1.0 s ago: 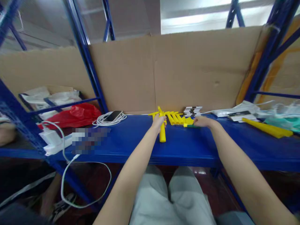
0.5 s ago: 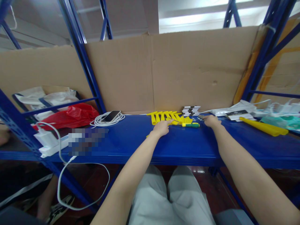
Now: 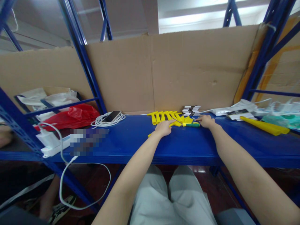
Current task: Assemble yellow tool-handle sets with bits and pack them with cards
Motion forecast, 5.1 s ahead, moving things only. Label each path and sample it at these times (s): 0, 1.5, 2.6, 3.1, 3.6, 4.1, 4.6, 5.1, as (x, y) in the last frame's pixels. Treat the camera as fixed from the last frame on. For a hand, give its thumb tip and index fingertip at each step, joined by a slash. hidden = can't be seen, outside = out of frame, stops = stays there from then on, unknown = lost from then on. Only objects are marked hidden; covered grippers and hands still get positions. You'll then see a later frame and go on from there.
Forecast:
thin metal blade: (197, 119) (173, 115) (173, 114) (173, 114) (174, 114) (176, 115) hidden hidden
left hand: (170, 128)/(175, 120) (167, 124)/(172, 117) (167, 124)/(173, 118) (168, 123)/(172, 116) (168, 124)/(172, 114) (167, 124)/(174, 115) (170, 122)/(165, 111) (171, 123)/(166, 111)
right hand: (199, 121)/(195, 121) (176, 120)/(176, 122) (175, 120)/(174, 121) (175, 119)/(175, 115) (176, 118)/(175, 113) (180, 113)/(178, 112) (205, 120)/(205, 119) (204, 120)/(203, 119)

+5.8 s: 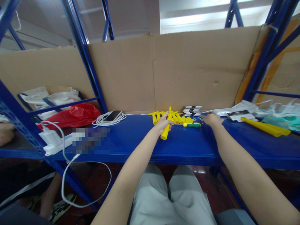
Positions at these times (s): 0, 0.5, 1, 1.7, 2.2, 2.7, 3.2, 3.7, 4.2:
green and yellow screwdriver: (190, 125) (190, 125) (190, 125) (190, 125) (190, 125) (190, 125) (189, 125) (187, 123) (188, 113)
left hand: (172, 123)/(168, 111) (172, 123)/(168, 111) (173, 123)/(169, 111) (176, 126)/(174, 114) (177, 128)/(176, 114) (177, 126)/(176, 113) (171, 120)/(165, 109) stops

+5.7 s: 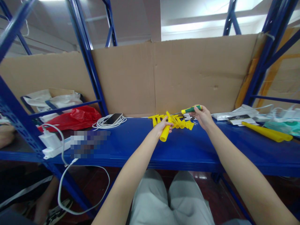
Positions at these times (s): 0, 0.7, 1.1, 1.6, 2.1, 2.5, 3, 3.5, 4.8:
right hand: (192, 106)/(195, 107) (190, 106)/(194, 109) (191, 105)/(192, 111) (190, 105)/(192, 111) (192, 105)/(191, 110) (191, 105)/(192, 111) (190, 107)/(190, 109) (190, 107)/(192, 112) (190, 107)/(191, 111)

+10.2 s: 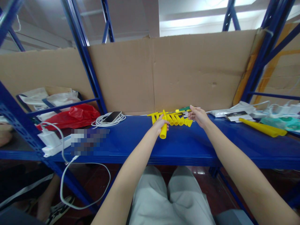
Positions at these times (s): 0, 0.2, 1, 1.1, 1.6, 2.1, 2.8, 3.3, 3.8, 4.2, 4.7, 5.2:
green and yellow screwdriver: (183, 109) (183, 110) (183, 110) (183, 110) (183, 111) (179, 121) (182, 125) stops
left hand: (169, 123)/(163, 114) (169, 123)/(163, 114) (169, 123)/(163, 113) (169, 122)/(163, 113) (165, 119)/(158, 108) (166, 123)/(162, 112) (167, 127)/(163, 116) (168, 125)/(163, 117) (167, 125)/(164, 117) (166, 122)/(164, 115) stops
right hand: (188, 104)/(190, 110) (188, 104)/(191, 110) (188, 105)/(190, 110) (188, 105)/(190, 110) (188, 108)/(190, 110) (182, 119)/(183, 119) (187, 127)/(185, 123) (185, 126)/(183, 123) (192, 117)/(190, 118) (195, 115)/(194, 108) (193, 111)/(191, 109) (193, 115)/(192, 110)

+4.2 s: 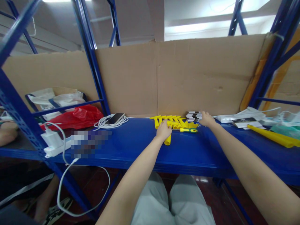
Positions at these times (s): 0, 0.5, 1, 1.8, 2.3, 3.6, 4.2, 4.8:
black and white packaging card: (198, 112) (196, 112) (195, 110) (201, 103) (190, 104) (173, 112) (178, 110) (179, 111)
left hand: (169, 126)/(167, 119) (170, 126)/(168, 117) (170, 126)/(168, 118) (169, 125)/(169, 118) (173, 119)/(174, 118) (165, 118)/(169, 118) (165, 121)/(167, 122) (172, 129)/(170, 125)
right hand: (199, 120)/(199, 112) (198, 115)/(196, 113) (197, 120)/(196, 114) (197, 115)/(202, 105) (189, 115)/(190, 106) (181, 113)/(181, 111) (183, 110)/(184, 115) (182, 111)/(184, 115)

